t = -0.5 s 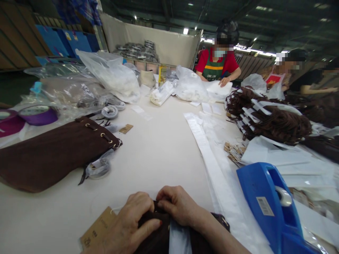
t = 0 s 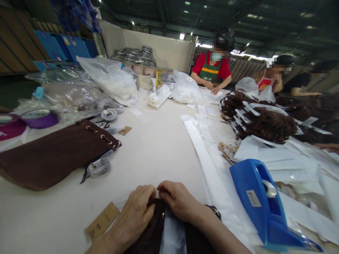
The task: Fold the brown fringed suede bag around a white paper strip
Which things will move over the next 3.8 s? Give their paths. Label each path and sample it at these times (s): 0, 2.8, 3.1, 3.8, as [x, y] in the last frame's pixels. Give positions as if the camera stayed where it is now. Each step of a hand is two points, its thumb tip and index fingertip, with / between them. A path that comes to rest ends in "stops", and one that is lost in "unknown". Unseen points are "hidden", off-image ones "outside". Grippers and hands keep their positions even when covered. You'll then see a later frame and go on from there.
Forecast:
brown fringed suede bag: [172, 229] [180, 224] [179, 231] [176, 250]
white paper strip: [173, 233] [165, 220] [165, 220] [163, 228]
left hand: [150, 204]/[154, 205] [155, 205]/[165, 198] unknown

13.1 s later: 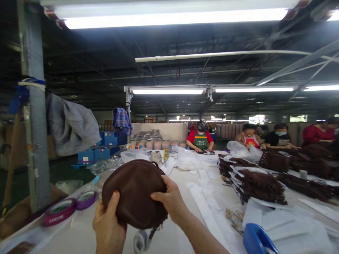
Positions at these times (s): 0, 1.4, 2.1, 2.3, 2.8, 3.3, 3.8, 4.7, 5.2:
brown fringed suede bag: [136, 193] outside outside outside outside outside outside outside outside
left hand: [117, 191]/[114, 188] outside outside [164, 243]/[162, 250] outside outside outside outside outside
right hand: [149, 193]/[150, 178] outside outside [215, 253]/[214, 249] outside outside outside outside outside

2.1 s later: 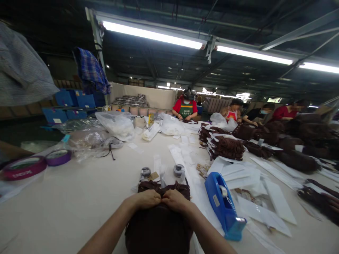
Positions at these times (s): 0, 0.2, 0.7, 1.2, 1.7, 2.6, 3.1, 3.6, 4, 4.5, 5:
brown fringed suede bag: [159, 219] [159, 217] [159, 221] [163, 214] [158, 211] [160, 208] stops
left hand: [156, 200]/[158, 206] [142, 187]/[140, 191] [130, 247]/[134, 225] [148, 211]/[144, 204] [138, 224]/[128, 222] [135, 222]/[129, 223] [136, 217]/[130, 216] [138, 214]/[131, 213] [134, 222]/[126, 223] [155, 216]/[167, 209] [156, 231]/[166, 219]
right hand: [166, 201]/[166, 201] [184, 191]/[183, 188] [185, 252]/[186, 220] [187, 222]/[185, 212] [181, 225]/[186, 221] [182, 219]/[191, 220] [187, 224]/[183, 216] [188, 222]/[186, 217] [188, 226]/[188, 224] [189, 235]/[183, 214] [207, 225]/[198, 216]

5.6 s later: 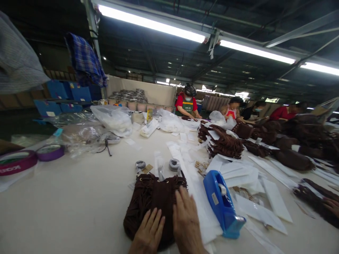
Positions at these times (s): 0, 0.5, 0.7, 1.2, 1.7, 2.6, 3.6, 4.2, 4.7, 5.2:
left hand: [157, 230]/[164, 218] [113, 227]/[119, 210] [146, 195]/[156, 189] [134, 185]/[142, 178] [124, 190]/[129, 187] [136, 214]/[131, 208] [137, 205]/[137, 212] [134, 216]/[131, 208] [160, 216]/[163, 202] [159, 215]/[162, 201]
right hand: [177, 208]/[175, 194] [154, 219]/[159, 205] [154, 220]/[158, 206] [153, 219]/[157, 206] [156, 218]/[159, 206] [160, 222]/[157, 208] [162, 233]/[155, 215] [159, 237]/[152, 214] [163, 246]/[159, 220] [193, 236]/[187, 212]

